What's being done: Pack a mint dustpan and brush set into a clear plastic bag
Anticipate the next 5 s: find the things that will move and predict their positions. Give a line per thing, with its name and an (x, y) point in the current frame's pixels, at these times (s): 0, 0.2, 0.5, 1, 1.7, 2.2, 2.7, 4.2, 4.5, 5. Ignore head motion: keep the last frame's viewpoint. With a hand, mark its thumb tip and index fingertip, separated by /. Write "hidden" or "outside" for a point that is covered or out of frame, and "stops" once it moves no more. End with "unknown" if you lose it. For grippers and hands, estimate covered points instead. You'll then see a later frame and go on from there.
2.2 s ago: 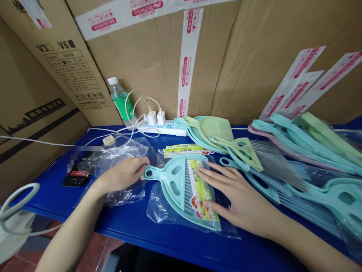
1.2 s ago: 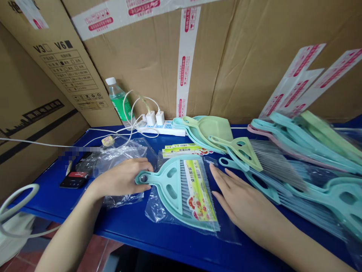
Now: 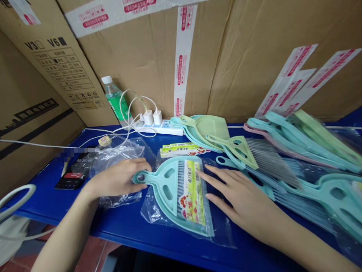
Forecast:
mint dustpan and brush set in clear plastic bag: (179, 193) (176, 197) (173, 201) (173, 198) (175, 198) (178, 196) (180, 196) (187, 176) stops
left hand: (146, 183)/(152, 178) (145, 177)/(154, 172) (145, 166)/(159, 168) (145, 155)/(150, 157) (154, 171)/(153, 173) (156, 166)/(156, 159) (157, 179)/(156, 163) (159, 206)/(171, 165) (157, 196)/(172, 168) (157, 195)/(174, 174)
right hand: (207, 191)/(196, 174) (213, 182)/(201, 176) (210, 180)/(198, 169) (206, 183)/(195, 169) (209, 194)/(196, 174) (208, 185)/(201, 164) (210, 187)/(198, 161) (219, 204)/(204, 161) (221, 199)/(206, 161) (216, 195)/(202, 165)

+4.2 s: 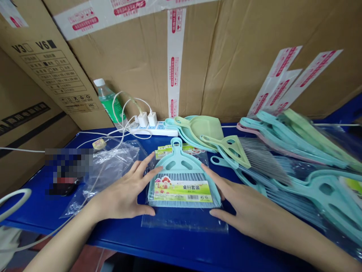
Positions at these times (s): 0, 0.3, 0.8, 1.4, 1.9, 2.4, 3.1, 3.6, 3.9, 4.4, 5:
left hand: (154, 210)/(165, 168) (151, 200)/(167, 171) (152, 199)/(168, 176) (158, 200)/(164, 203) (159, 199)/(160, 207) (142, 199)/(157, 207) (158, 199)/(153, 209) (161, 190)/(159, 197) (161, 186)/(161, 191) (159, 185)/(160, 190) (164, 186)/(178, 184)
right hand: (213, 205)/(198, 162) (215, 200)/(200, 162) (210, 196)/(196, 167) (204, 194)/(204, 202) (202, 196)/(198, 203) (217, 200)/(203, 208) (210, 215)/(205, 209) (204, 193)/(205, 204) (207, 187)/(203, 197) (209, 188)/(192, 183) (202, 188)/(182, 186)

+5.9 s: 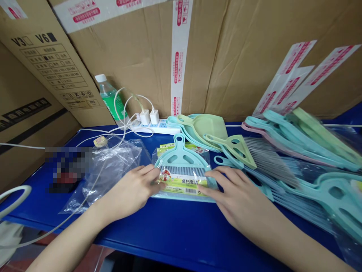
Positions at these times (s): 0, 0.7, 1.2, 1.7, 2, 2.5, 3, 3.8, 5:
left hand: (151, 184)/(165, 187) (147, 182)/(153, 193) (167, 183)/(163, 186) (169, 191)/(182, 184) (169, 190)/(175, 187) (163, 187)/(164, 189) (152, 182)/(151, 194) (165, 188)/(177, 184) (152, 177)/(157, 166)
right hand: (214, 188)/(199, 189) (224, 187)/(213, 194) (213, 184)/(212, 194) (207, 195)/(187, 184) (210, 192)/(193, 186) (218, 187)/(210, 194) (223, 188)/(217, 198) (207, 192)/(188, 188) (214, 183)/(202, 175)

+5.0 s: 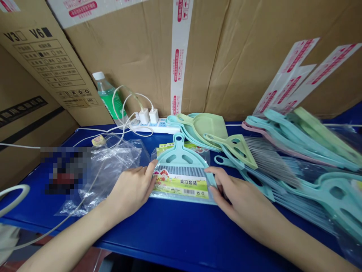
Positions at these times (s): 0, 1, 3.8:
mint dustpan and brush set in clear plastic bag: (181, 172) (188, 177) hidden
left hand: (152, 177)/(156, 166) (152, 176)/(153, 167) (171, 194)/(171, 194)
right hand: (215, 184)/(202, 175) (210, 181)/(195, 162) unknown

